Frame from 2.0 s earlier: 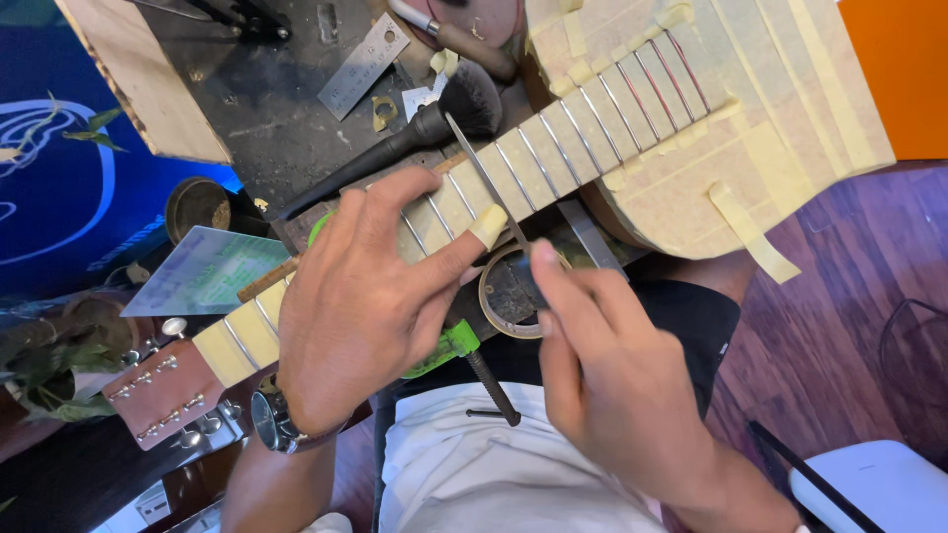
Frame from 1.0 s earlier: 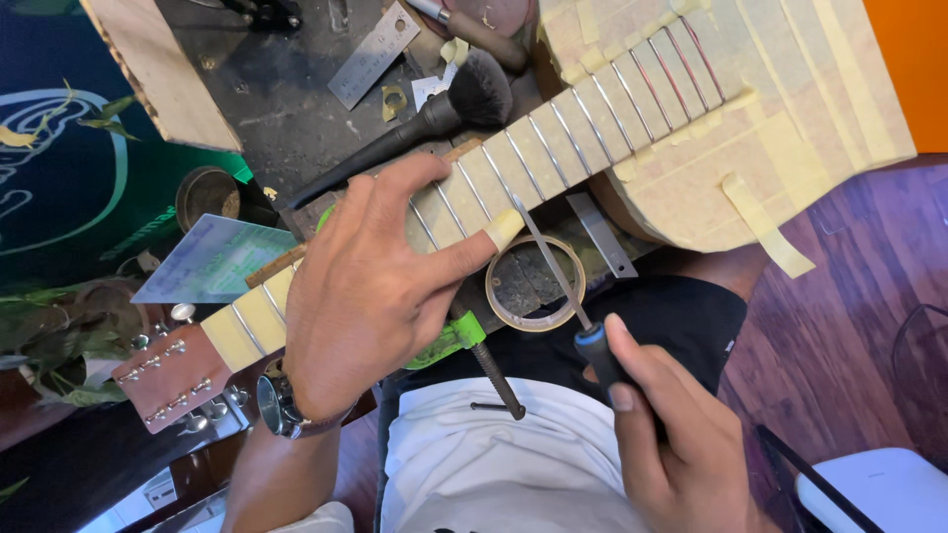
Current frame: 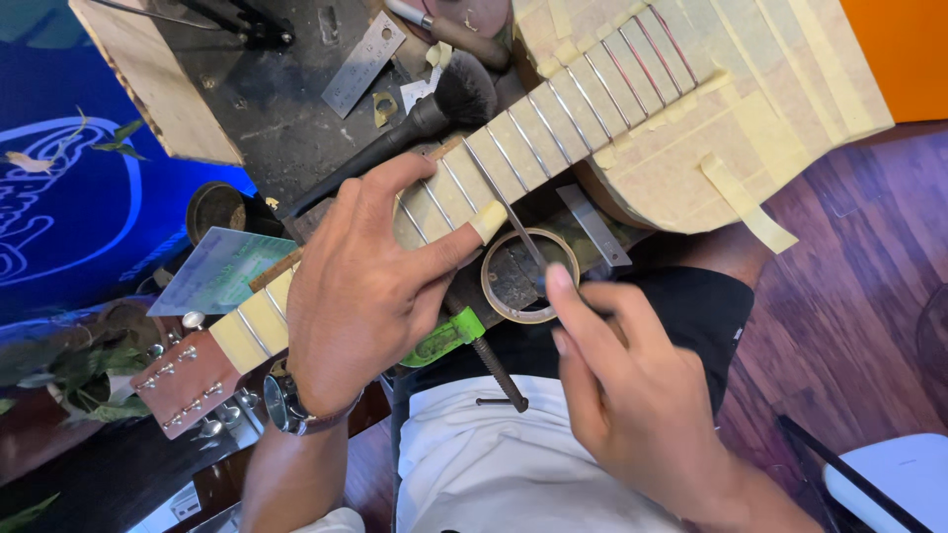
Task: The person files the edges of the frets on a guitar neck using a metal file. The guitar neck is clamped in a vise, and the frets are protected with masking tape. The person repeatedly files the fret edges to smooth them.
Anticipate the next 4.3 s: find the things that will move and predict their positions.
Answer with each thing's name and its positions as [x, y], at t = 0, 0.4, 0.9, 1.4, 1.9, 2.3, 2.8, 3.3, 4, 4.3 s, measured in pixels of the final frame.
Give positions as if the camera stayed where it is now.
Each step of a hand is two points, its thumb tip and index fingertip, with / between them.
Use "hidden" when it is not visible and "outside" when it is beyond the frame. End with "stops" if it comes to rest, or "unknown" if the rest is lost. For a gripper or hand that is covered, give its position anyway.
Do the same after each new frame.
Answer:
metal file with black and blue handle: [539, 261] [569, 293] [587, 281] [547, 281] [560, 295] [569, 305] [556, 282] [503, 198] [563, 302] [587, 251]
right hand: [573, 338]/[557, 273] [619, 363]/[602, 294] [636, 351]/[623, 281] [570, 353]/[563, 288] [591, 367]/[578, 311] [613, 379]/[599, 315] [597, 350]/[583, 279] [542, 263]/[531, 193] [595, 361]/[587, 293] [630, 323]/[621, 256]

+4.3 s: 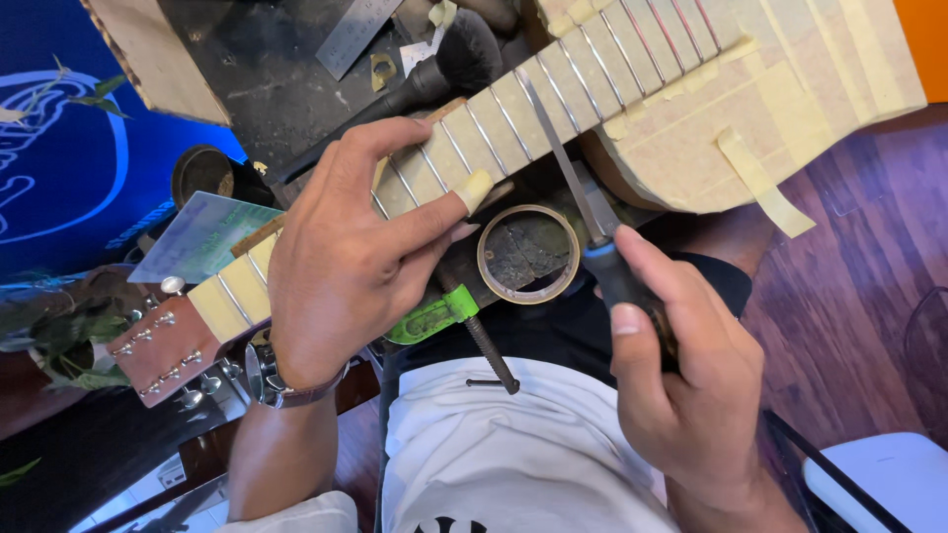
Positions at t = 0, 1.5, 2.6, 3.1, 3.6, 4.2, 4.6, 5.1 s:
metal file with black and blue handle: [592, 230] [498, 153] [560, 278] [566, 278] [561, 267] [507, 183] [502, 171] [513, 192]
left hand: [458, 211]/[469, 200] [458, 215]/[464, 180] [450, 219]/[467, 192] [433, 228]/[472, 210] [449, 219]/[471, 192] [461, 218]/[463, 192] stops
right hand: [634, 306]/[628, 237] [531, 250]/[513, 167] [591, 364]/[563, 309] [596, 369]/[574, 310] [587, 346]/[567, 289] [532, 268]/[526, 187] [533, 267]/[520, 184] [554, 290]/[522, 213]

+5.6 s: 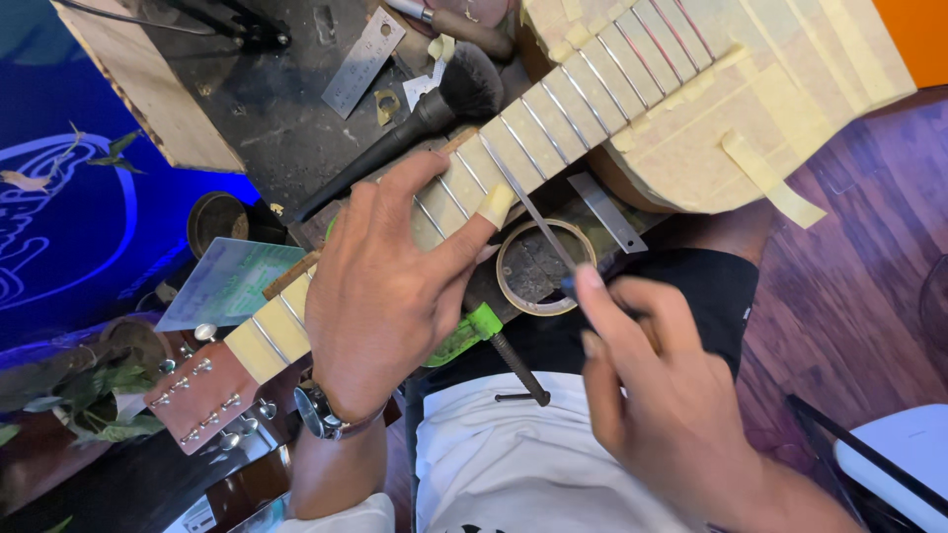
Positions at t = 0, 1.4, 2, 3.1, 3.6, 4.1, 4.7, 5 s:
metal file with black and blue handle: [569, 264] [586, 296] [537, 218] [526, 211] [577, 271] [583, 287] [615, 265] [588, 289]
left hand: [474, 243]/[485, 216] [459, 247]/[494, 226] [466, 241]/[488, 220] [477, 237]/[483, 226] [471, 239]/[486, 228] [473, 236]/[486, 215] [473, 233]/[485, 232] [474, 231]/[485, 238]
right hand: [600, 340]/[588, 276] [632, 369]/[606, 324] [576, 291]/[568, 223] [567, 306]/[536, 227] [612, 343]/[598, 289] [620, 362]/[612, 294] [664, 341]/[670, 268] [632, 359]/[622, 303]

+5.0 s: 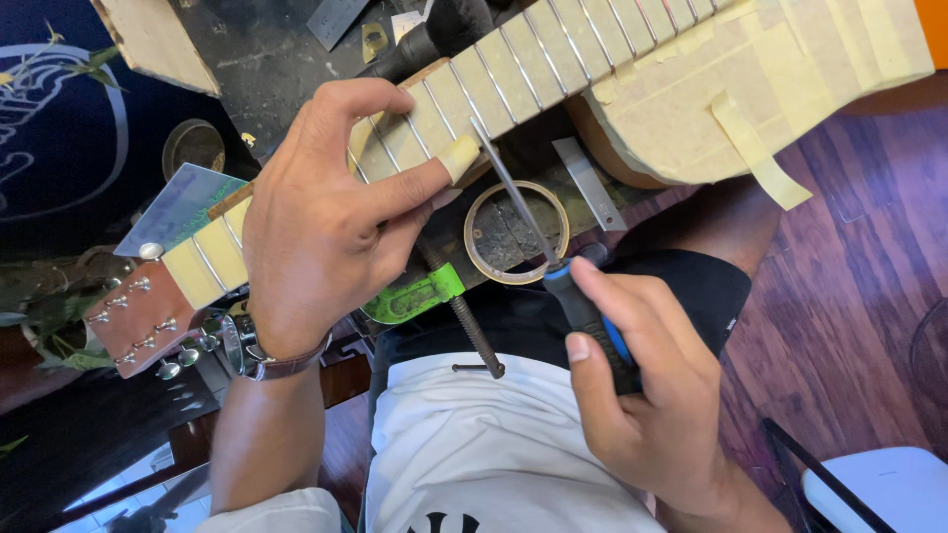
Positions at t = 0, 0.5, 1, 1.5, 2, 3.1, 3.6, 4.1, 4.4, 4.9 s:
metal file with black and blue handle: [548, 252] [541, 247] [498, 165] [562, 230] [506, 165] [568, 272] [600, 317] [651, 344] [649, 344] [623, 322]
left hand: [434, 173]/[443, 180] [433, 171]/[448, 161] [433, 179]/[428, 160] [425, 181]/[448, 171] [425, 172]/[448, 163] [373, 194]/[439, 187] [447, 177]/[423, 119] [474, 174]/[438, 122] [453, 204]/[440, 200] [391, 220]/[376, 189]
right hand: [583, 331]/[581, 270] [574, 336]/[543, 278] [527, 265]/[494, 182] [608, 312]/[608, 239] [534, 256]/[520, 179] [618, 353]/[593, 281] [647, 391]/[636, 327] [688, 420]/[689, 357] [680, 419]/[688, 356] [645, 409]/[660, 337]

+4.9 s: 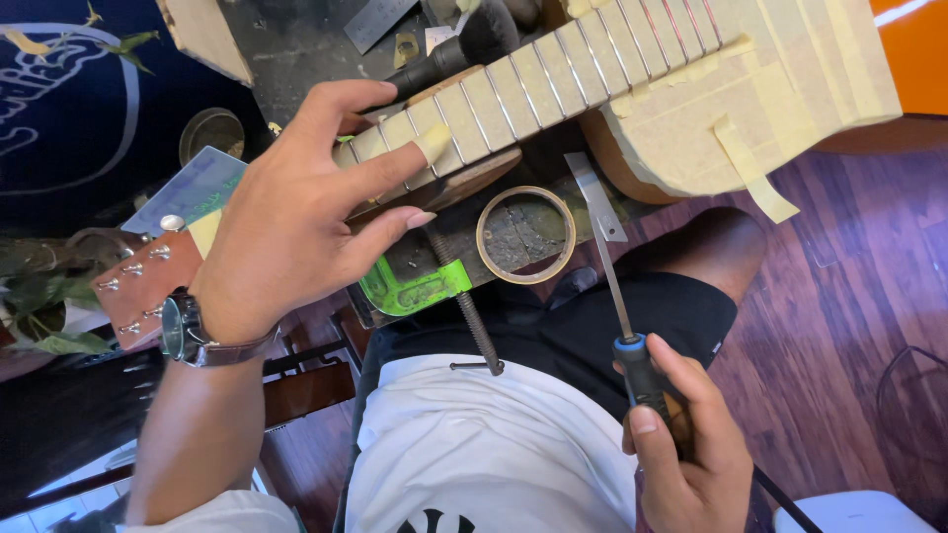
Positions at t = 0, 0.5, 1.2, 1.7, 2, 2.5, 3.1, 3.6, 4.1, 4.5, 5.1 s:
metal file with black and blue handle: [625, 326] [555, 266] [495, 156] [530, 235] [496, 157] [529, 225] [498, 153] [523, 207] [551, 275] [552, 275] [534, 221]
left hand: [420, 208]/[410, 177] [433, 198]/[446, 164] [404, 180]/[450, 159] [405, 191]/[452, 151] [399, 180]/[454, 157] [390, 196]/[445, 159] [409, 201]/[450, 158] [404, 202]/[454, 163] [415, 192]/[464, 173] [411, 187]/[457, 172] [387, 186]/[448, 174]
right hand: [643, 409]/[660, 341] [578, 347]/[588, 275] [516, 241]/[511, 167] [556, 316]/[550, 241] [521, 245]/[515, 166] [559, 307]/[558, 236] [527, 240]/[526, 158] [555, 290]/[552, 211] [580, 351]/[573, 278] [574, 346]/[575, 279] [559, 299]/[567, 227]

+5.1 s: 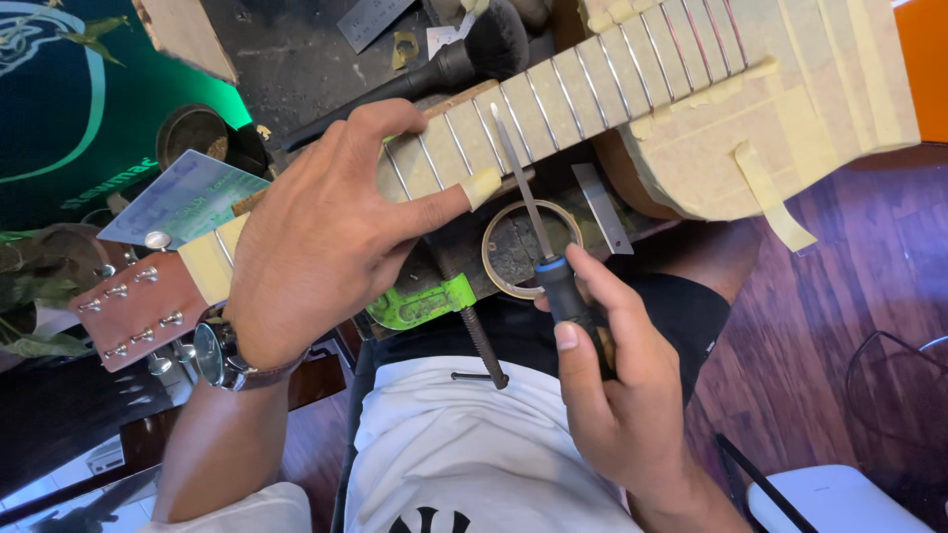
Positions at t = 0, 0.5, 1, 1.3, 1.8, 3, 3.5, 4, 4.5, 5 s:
metal file with black and blue handle: [545, 246] [528, 242] [554, 299] [533, 250] [583, 235] [544, 266] [503, 168] [501, 173] [500, 162] [501, 154]
left hand: [391, 208]/[457, 198] [407, 209]/[464, 191] [400, 216]/[464, 189] [404, 218]/[462, 184] [405, 209]/[456, 194] [412, 215]/[466, 181] [411, 208]/[466, 184] [406, 218]/[464, 176] [416, 208]/[478, 168] [448, 226]/[428, 199]
right hand: [571, 327]/[579, 253] [542, 324]/[550, 253] [570, 376]/[572, 315] [552, 333]/[555, 264] [597, 314]/[615, 246] [559, 347]/[561, 286] [518, 261]/[519, 184] [521, 273]/[504, 193] [518, 262]/[500, 179] [514, 254]/[508, 169]

